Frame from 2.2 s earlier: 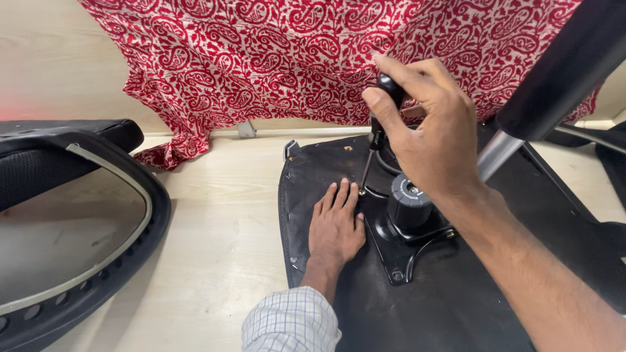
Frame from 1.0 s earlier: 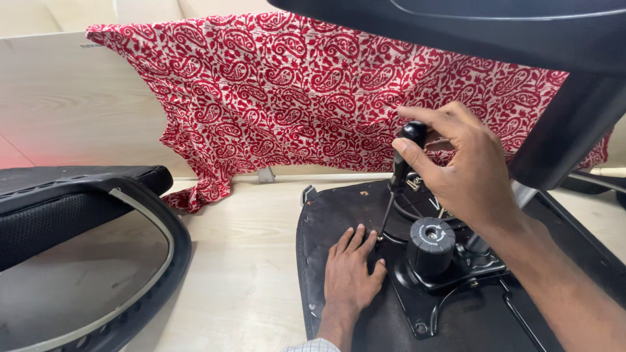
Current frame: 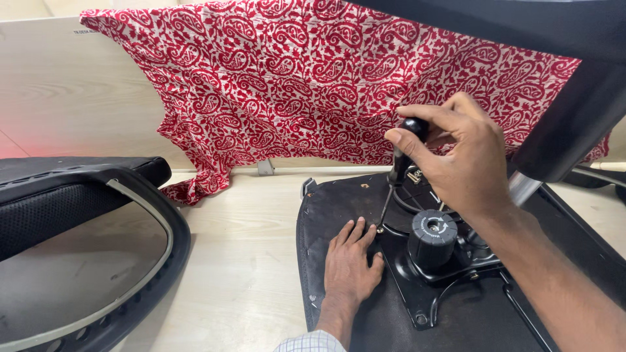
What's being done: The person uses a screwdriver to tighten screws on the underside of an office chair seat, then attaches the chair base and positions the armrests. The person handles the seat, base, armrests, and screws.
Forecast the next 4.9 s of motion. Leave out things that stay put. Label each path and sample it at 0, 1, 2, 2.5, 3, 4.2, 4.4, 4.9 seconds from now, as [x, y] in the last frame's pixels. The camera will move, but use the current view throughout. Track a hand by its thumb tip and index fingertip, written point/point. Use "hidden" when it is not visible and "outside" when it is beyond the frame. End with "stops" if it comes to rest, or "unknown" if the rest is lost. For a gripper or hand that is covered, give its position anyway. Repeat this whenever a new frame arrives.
right hand: [394, 135]/[403, 111] [395, 127]/[424, 112] [408, 133]/[406, 104] [395, 139]/[398, 114] [401, 133]/[412, 110] [397, 138]/[404, 114] [395, 135]/[402, 108] [408, 136]/[415, 105]

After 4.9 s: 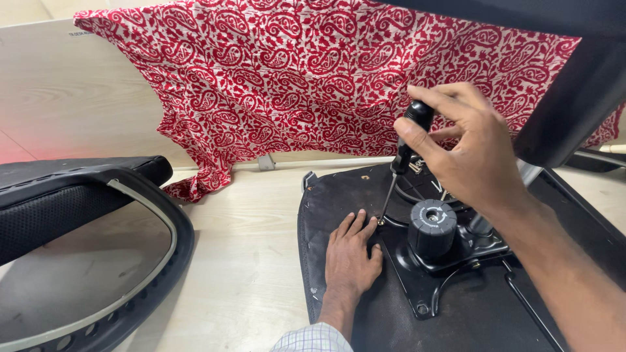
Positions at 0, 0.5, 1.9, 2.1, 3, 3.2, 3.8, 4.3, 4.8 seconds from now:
black-handled screwdriver: [400, 160] [400, 161] [394, 170] [387, 173] [389, 165] [390, 161] [396, 162] stops
right hand: [403, 126]/[410, 94] [400, 138]/[406, 92] [394, 153]/[390, 114] [387, 158]/[381, 113] [381, 130]/[385, 105] [390, 113]/[387, 87] [399, 118]/[390, 91] [402, 119]/[401, 94] [402, 126]/[403, 105]

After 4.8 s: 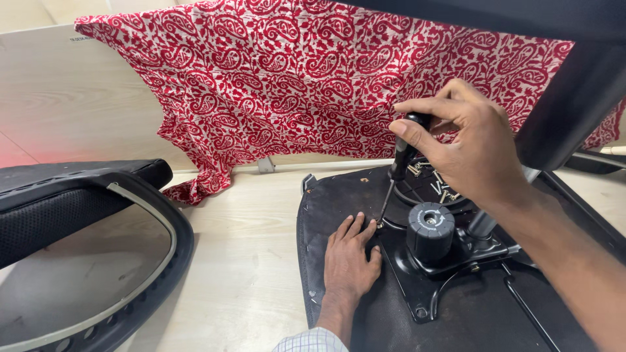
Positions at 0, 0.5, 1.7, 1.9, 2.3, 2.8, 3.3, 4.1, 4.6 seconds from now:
right hand: [401, 130]/[402, 109] [381, 138]/[385, 112] [394, 130]/[394, 110] [379, 154]/[394, 118] [383, 150]/[405, 110] [386, 131]/[394, 112] [402, 137]/[401, 118] [410, 133]/[409, 118] [402, 125]/[429, 129]

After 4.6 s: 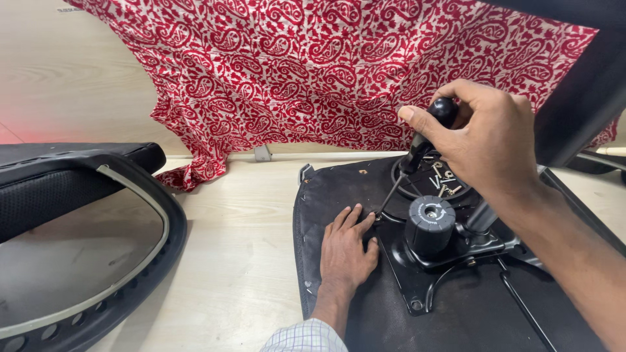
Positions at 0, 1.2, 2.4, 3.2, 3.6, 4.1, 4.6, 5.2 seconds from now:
black-handled screwdriver: [412, 159] [398, 156] [403, 163] [572, 277] [583, 309] [604, 293] [572, 347] outside
left hand: [373, 242]/[371, 215] [373, 241]/[371, 214] [374, 239]/[373, 213] [405, 280]/[384, 226] [405, 280]/[384, 231] [428, 271]/[391, 227] stops
right hand: [406, 111]/[434, 117] [383, 115]/[412, 114] [393, 133]/[408, 100] outside outside [547, 307]/[594, 282] outside/[552, 340] outside

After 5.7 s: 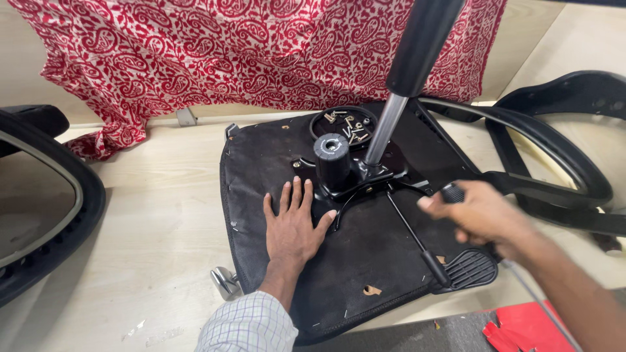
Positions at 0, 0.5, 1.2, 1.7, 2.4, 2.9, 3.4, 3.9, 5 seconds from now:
black-handled screwdriver: [484, 235] [526, 164] [533, 108] [483, 82] [441, 67] stops
left hand: [333, 213]/[306, 182] [336, 231]/[305, 190] [337, 236]/[299, 204] [339, 246]/[304, 217] [350, 212]/[305, 199] [349, 214]/[306, 200] [347, 216]/[305, 203] [398, 161]/[387, 154] [427, 102]/[410, 78]
right hand: [423, 205]/[437, 212] [503, 121]/[517, 115] [538, 78]/[554, 63] [491, 56]/[514, 17] [446, 47]/[454, 9] [442, 47]/[443, 8] [442, 43]/[443, 5] [435, 42]/outside [434, 39]/[442, 25]

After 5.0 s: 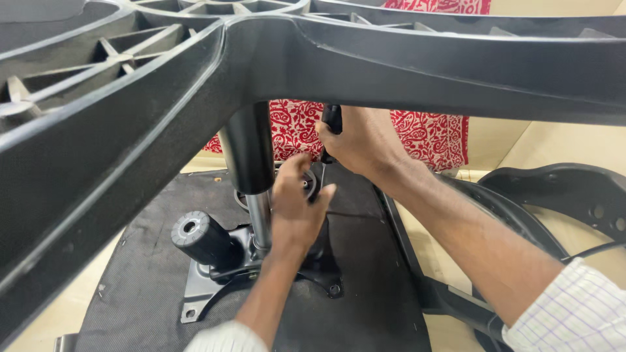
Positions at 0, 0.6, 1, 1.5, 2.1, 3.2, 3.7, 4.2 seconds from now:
left hand: [331, 186]/[309, 159] [275, 191]/[273, 210] [270, 190]/[268, 206] [269, 190]/[267, 206] [268, 190]/[266, 205] [267, 194]/[264, 197] [266, 193]/[263, 200] [265, 194]/[263, 205]
right hand: [321, 124]/[332, 109] [328, 126]/[329, 112] [328, 126]/[330, 106] [326, 128]/[330, 116] [311, 136]/[318, 125] [312, 130]/[322, 125] [315, 134]/[318, 117] [318, 132]/[331, 121]

